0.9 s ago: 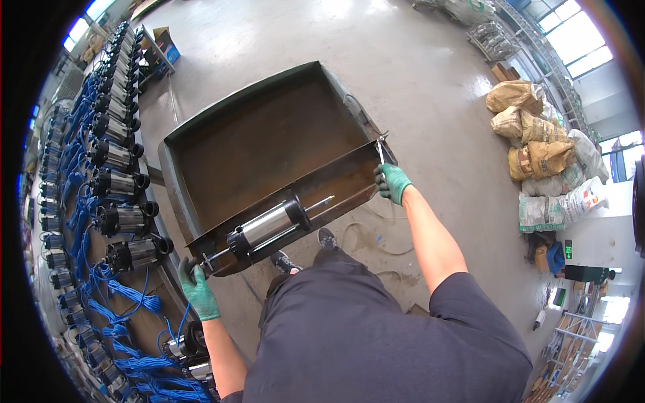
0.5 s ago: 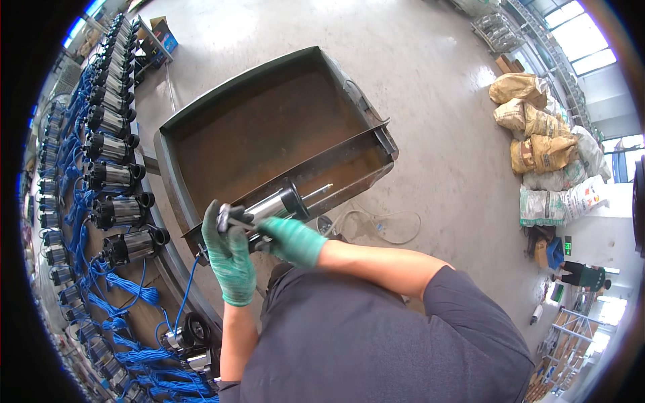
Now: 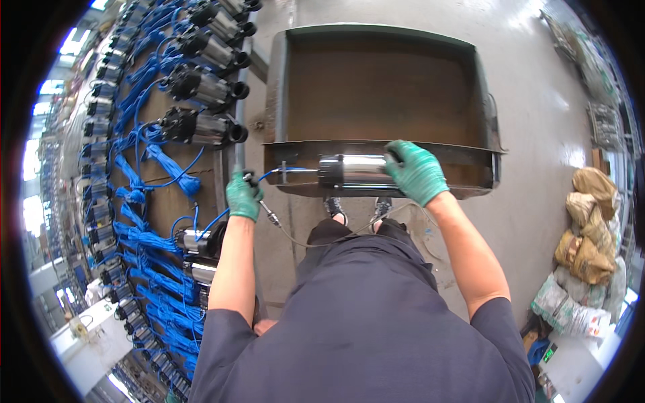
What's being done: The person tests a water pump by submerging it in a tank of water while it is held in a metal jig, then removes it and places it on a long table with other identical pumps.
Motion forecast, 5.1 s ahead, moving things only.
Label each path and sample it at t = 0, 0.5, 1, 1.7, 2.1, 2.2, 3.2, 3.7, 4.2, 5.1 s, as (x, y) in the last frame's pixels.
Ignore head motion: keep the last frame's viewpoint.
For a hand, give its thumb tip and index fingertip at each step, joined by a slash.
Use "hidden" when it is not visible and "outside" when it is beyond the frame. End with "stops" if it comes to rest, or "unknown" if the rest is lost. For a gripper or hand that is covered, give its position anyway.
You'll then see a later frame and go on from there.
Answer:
steel and black water pump with blue cable: (363, 171) (366, 173) (362, 172) (389, 170) (389, 170) (389, 170) (389, 170) (359, 170) (411, 106) (379, 112)
metal air nozzle with clear hose: (255, 191) (271, 186) (271, 186) (328, 154) (546, 226) (598, 243) (493, 174) (493, 174) (493, 174) hidden
left hand: (236, 163)/(249, 172) (271, 157)/(277, 169) (275, 158)/(280, 170) (300, 106)/(319, 114) (451, 150)/(455, 150) (434, 146)/(440, 146) (253, 195)/(240, 184) (231, 180)/(234, 170) (300, 138)/(300, 131) (313, 120)/(309, 129)
right hand: (390, 157)/(392, 151) (399, 152)/(396, 147) (398, 152)/(395, 148) (361, 200)/(364, 168) (540, 233)/(543, 227) (586, 245)/(591, 241) (466, 174)/(472, 165) (407, 164)/(401, 157) (452, 106)/(448, 98) (404, 104)/(401, 101)

